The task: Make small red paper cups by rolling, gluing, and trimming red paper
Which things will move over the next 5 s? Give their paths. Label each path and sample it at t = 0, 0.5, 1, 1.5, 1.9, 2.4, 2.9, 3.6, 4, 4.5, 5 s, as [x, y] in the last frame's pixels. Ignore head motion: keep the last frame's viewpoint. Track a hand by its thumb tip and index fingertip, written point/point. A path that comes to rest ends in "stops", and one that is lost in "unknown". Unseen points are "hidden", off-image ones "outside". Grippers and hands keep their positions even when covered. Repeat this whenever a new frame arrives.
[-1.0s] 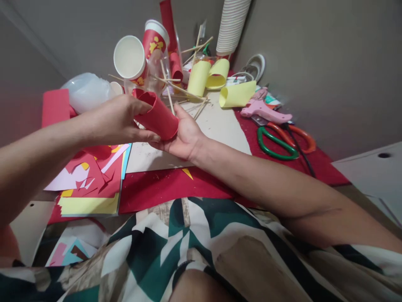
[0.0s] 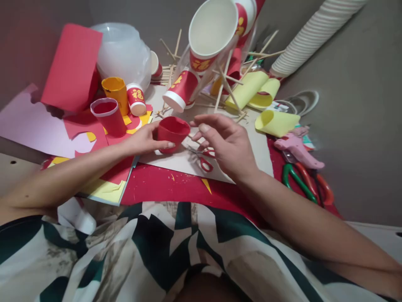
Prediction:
small red-handled scissors: [202, 157] [202, 157] [202, 157] [202, 155] [220, 147] [225, 132] [235, 131] [223, 138] [227, 137] [232, 135] [230, 135]
left hand: [176, 147]/[176, 128] [159, 150]/[163, 122] [178, 150]/[154, 99] [176, 145]/[182, 118] [170, 151]/[150, 100] [184, 145]/[158, 105] [189, 153]/[171, 105] [189, 149]/[180, 107] [181, 146]/[185, 130] [181, 142]/[184, 138] [180, 145]/[187, 132]
right hand: [194, 126]/[193, 123] [191, 136]/[184, 123] [211, 163]/[209, 155] [208, 162]/[210, 160] [217, 157]/[216, 147] [218, 145]/[222, 141] [228, 151]/[238, 152] [217, 152]/[219, 142] [221, 150]/[219, 140] [225, 147]/[222, 138] [224, 148]/[222, 139]

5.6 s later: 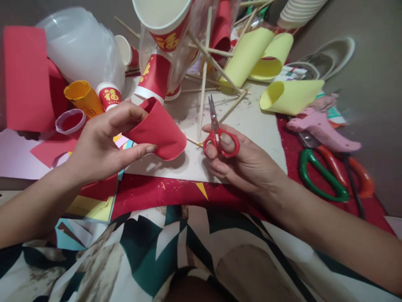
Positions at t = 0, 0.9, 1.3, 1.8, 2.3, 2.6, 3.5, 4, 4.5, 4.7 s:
red rolled paper cup: [158, 131] [183, 164] [178, 157] [175, 149] [178, 150] [188, 150] [177, 150] [180, 163] [181, 168] [182, 177]
small red-handled scissors: [218, 134] [220, 134] [233, 128] [235, 138] [236, 137] [211, 175] [236, 123] [236, 126] [224, 134] [218, 137]
left hand: [154, 152]/[151, 129] [173, 187]/[176, 191] [171, 176]/[178, 178] [152, 141]/[152, 132] [171, 141]/[169, 140] [208, 175]/[208, 147] [172, 148]/[167, 143] [158, 157]/[171, 154] [168, 164]/[177, 159] [170, 163]/[177, 160]
right hand: [217, 138]/[206, 132] [201, 151]/[207, 131] [212, 141]/[217, 127] [209, 150]/[232, 136] [213, 155]/[237, 140] [199, 196]/[213, 177] [219, 134]/[221, 147] [211, 136]/[209, 141] [203, 142]/[200, 150] [200, 147]/[196, 153]

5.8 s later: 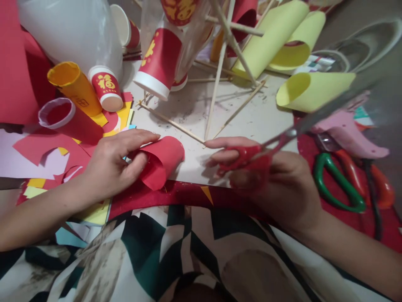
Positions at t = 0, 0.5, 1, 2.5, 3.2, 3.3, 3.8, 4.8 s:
red rolled paper cup: [161, 162] [176, 167] [188, 163] [164, 160] [148, 168] [150, 169] [157, 179] [157, 189]
small red-handled scissors: [267, 153] [196, 221] [206, 207] [256, 228] [206, 165] [206, 166] [196, 173] [195, 176]
left hand: [143, 154]/[161, 141] [169, 164]/[174, 143] [165, 139]/[170, 134] [149, 132]/[166, 143] [149, 130]/[174, 150] [151, 133]/[175, 151] [166, 145]/[172, 152] [171, 155]/[176, 162]
right hand: [218, 172]/[213, 163] [192, 221]/[183, 209] [200, 203]/[196, 196] [222, 203]/[193, 184] [198, 180]/[208, 191] [196, 182]/[217, 190] [196, 187]/[212, 189] [200, 187]/[213, 191]

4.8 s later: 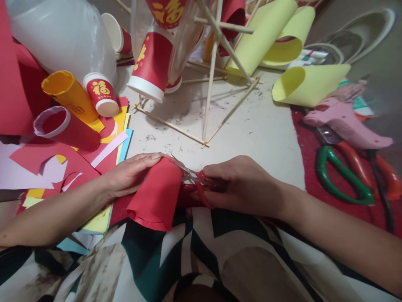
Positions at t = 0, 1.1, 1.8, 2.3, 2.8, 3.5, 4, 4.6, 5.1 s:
red rolled paper cup: [156, 194] [154, 189] [157, 194] [157, 193] [155, 189] [158, 194] [157, 193] [168, 197] [166, 198]
small red-handled scissors: [195, 178] [197, 176] [195, 177] [197, 176] [199, 173] [197, 176] [205, 173] [207, 178] [206, 179]
left hand: [168, 157]/[175, 165] [165, 153]/[169, 157] [170, 160]/[171, 162] [170, 158]/[171, 160] [165, 156]/[170, 158] [169, 162]/[174, 163] [168, 159]/[169, 160] [165, 163]/[174, 169] [165, 164]/[179, 169]
right hand: [201, 189]/[215, 192] [203, 182]/[216, 189] [201, 187]/[215, 192] [204, 185]/[216, 191] [204, 181]/[218, 190] [205, 187]/[218, 191] [194, 194]/[226, 190] [199, 195]/[228, 195] [201, 196]/[230, 195]

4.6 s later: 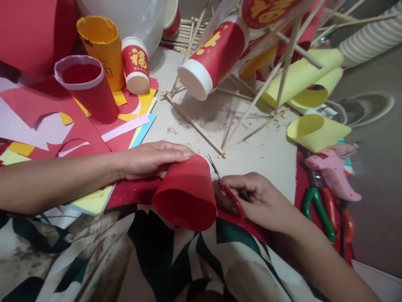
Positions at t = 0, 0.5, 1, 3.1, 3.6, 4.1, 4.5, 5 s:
red rolled paper cup: [187, 193] [185, 194] [184, 178] hidden [181, 155] [183, 164] [200, 159] [213, 145]
small red-handled scissors: [223, 185] [222, 185] [228, 176] [264, 122] [324, 191] [237, 227] [215, 212] [249, 212]
left hand: [197, 158]/[198, 166] [197, 159]/[205, 168] [193, 150]/[188, 153] unknown
right hand: [212, 199]/[239, 206] [214, 200]/[242, 206] [212, 191]/[236, 201] [258, 126]/[224, 129] [254, 201]/[246, 146] [210, 250]/[195, 187] [208, 236]/[201, 193] [210, 220]/[218, 178]

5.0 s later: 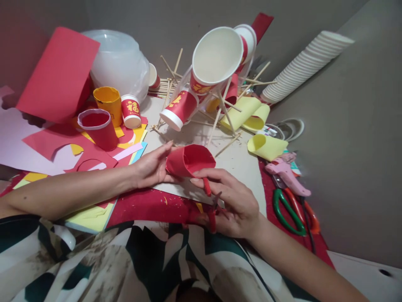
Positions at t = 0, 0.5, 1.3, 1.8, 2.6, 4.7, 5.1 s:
red rolled paper cup: [189, 162] [176, 180] [182, 179] [170, 169] [157, 175] hidden [158, 179]
small red-handled scissors: [212, 201] [258, 195] [208, 209] [265, 199] [194, 178] [199, 185] [194, 180]
left hand: [173, 143]/[191, 152] [179, 150]/[190, 161] [179, 149]/[189, 162] [172, 143]/[183, 158] [171, 141]/[182, 163] unknown
right hand: [193, 215]/[189, 180] [215, 227]/[208, 170] [193, 221]/[191, 178] [230, 223]/[216, 170] [193, 189]/[209, 191] [196, 192]/[212, 196] [196, 186]/[203, 191]

